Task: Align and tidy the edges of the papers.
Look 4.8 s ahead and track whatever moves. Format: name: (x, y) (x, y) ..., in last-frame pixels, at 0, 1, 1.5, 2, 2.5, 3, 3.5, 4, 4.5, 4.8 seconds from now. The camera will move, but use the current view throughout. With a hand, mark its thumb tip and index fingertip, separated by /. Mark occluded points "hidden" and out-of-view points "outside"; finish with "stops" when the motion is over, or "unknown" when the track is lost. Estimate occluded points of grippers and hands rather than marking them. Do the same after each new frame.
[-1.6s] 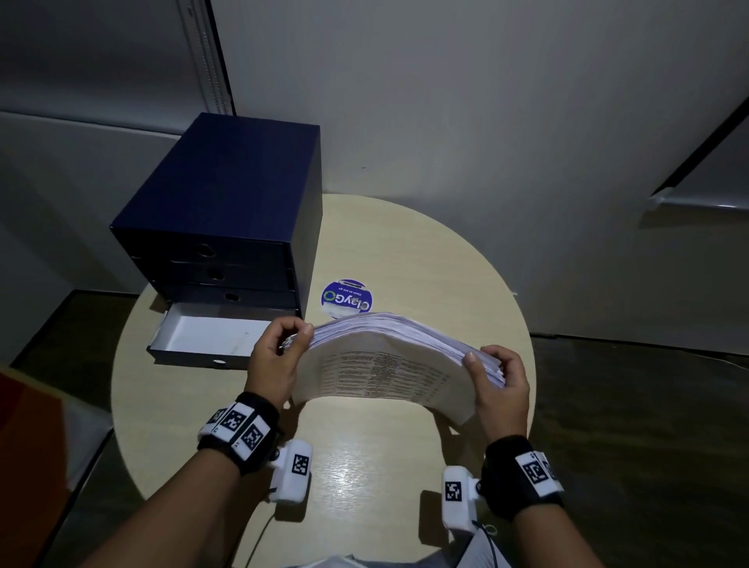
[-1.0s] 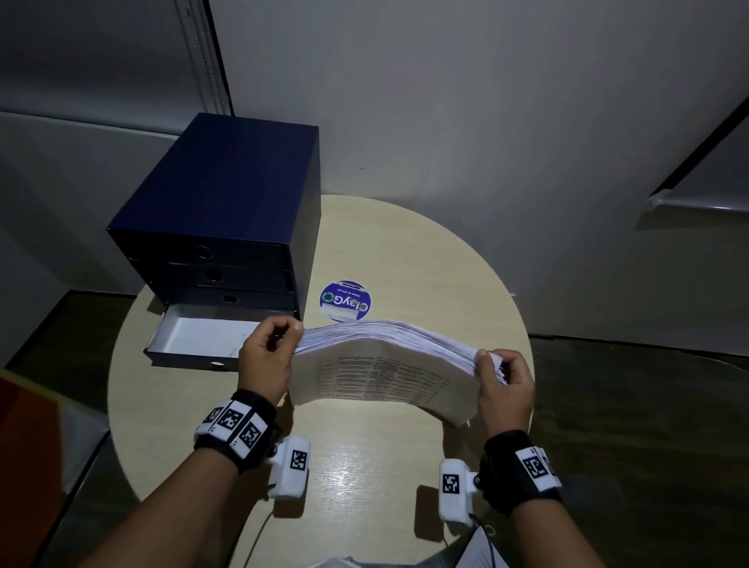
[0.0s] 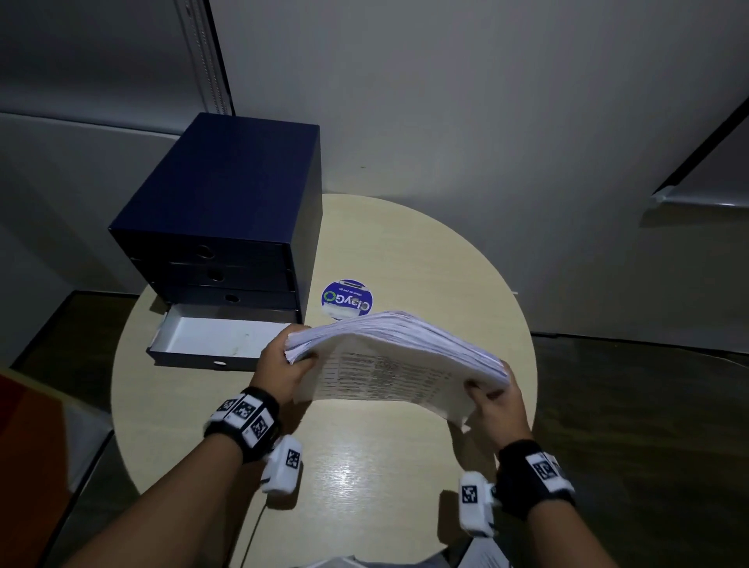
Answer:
stack of printed white papers: (392, 364) (376, 382) (382, 366) (379, 367) (379, 366) (387, 360) (385, 336) stops
left hand: (313, 362)/(317, 338) (302, 386)/(306, 370) (318, 368)/(305, 352) (294, 337)/(303, 340) (305, 352)/(297, 336) (344, 317)/(368, 301) (331, 281)/(318, 262) (341, 318)/(327, 291) (321, 267)/(330, 273) (343, 313)/(329, 280)
right hand: (467, 388)/(478, 356) (450, 406)/(454, 384) (453, 388)/(470, 365) (467, 360)/(472, 361) (472, 363)/(475, 361) (404, 333)/(393, 309) (442, 314)/(442, 300) (430, 330)/(447, 305) (465, 286)/(457, 294) (434, 322)/(452, 298)

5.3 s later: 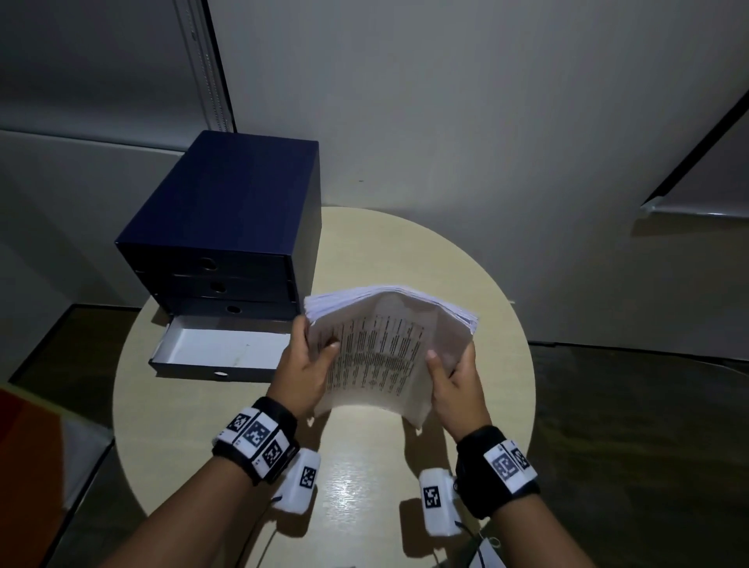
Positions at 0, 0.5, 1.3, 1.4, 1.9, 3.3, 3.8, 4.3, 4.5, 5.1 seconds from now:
stack of printed white papers: (383, 349) (365, 346) (375, 350) (376, 351) (402, 362) (379, 372) (377, 371) (372, 385) (372, 383) (388, 334)
left hand: (337, 340)/(329, 312) (337, 337)/(334, 299) (331, 334)/(330, 302) (331, 334)/(332, 302) (317, 371)/(318, 358) (295, 344)/(300, 347) (300, 351)/(293, 341) (292, 383)/(286, 365) (296, 386)/(288, 364) (335, 318)/(344, 306)
right hand: (431, 351)/(441, 332) (389, 307)/(418, 245) (417, 334)/(421, 282) (416, 328)/(419, 271) (466, 312)/(470, 311) (462, 367)/(465, 367) (461, 370)/(472, 358) (454, 407)/(461, 386) (447, 404)/(452, 382) (443, 292)/(437, 259)

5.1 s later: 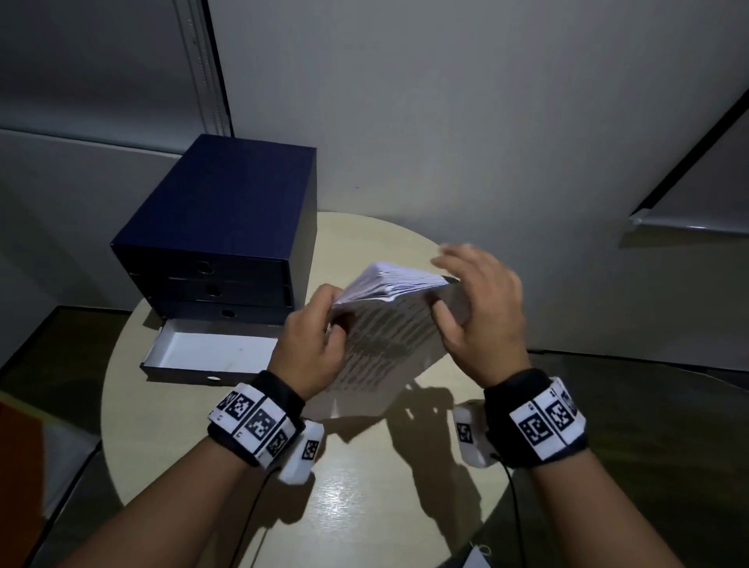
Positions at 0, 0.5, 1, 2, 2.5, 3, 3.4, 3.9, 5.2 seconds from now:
stack of printed white papers: (386, 340) (384, 325) (373, 340) (374, 358) (376, 357) (372, 361) (379, 355) (391, 348) (395, 369)
left hand: (334, 323)/(342, 311) (325, 322)/(306, 288) (318, 325)/(312, 309) (331, 332)/(324, 317) (312, 295)/(319, 296) (324, 332)/(320, 311) (336, 339)/(328, 312) (329, 353)/(327, 321) (280, 371)/(278, 359)
right hand: (440, 299)/(435, 266) (443, 319)/(446, 302) (431, 348)/(438, 318) (423, 349)/(433, 337) (447, 313)/(445, 317) (426, 364)/(436, 340) (431, 358)/(442, 336) (326, 356)/(350, 268) (482, 334)/(480, 323)

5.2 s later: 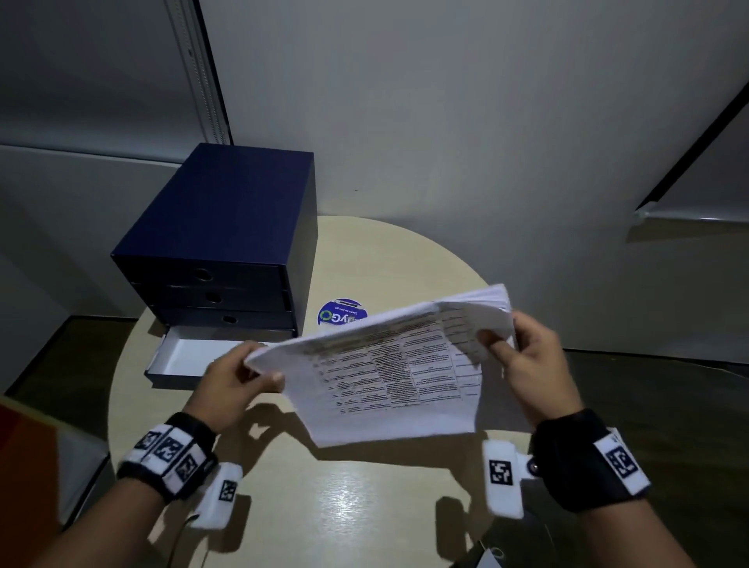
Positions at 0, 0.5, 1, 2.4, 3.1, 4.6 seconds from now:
stack of printed white papers: (392, 372) (376, 397) (377, 385) (411, 339) (391, 318) (383, 358)
left hand: (279, 376)/(276, 364) (297, 388)/(292, 364) (301, 382)/(292, 368) (376, 328)/(382, 301) (327, 315)/(315, 278) (329, 344)/(332, 319)
right hand: (479, 334)/(476, 324) (452, 406)/(458, 382) (459, 397)/(469, 380) (445, 312)/(423, 294) (452, 326)/(466, 301) (438, 363)/(446, 342)

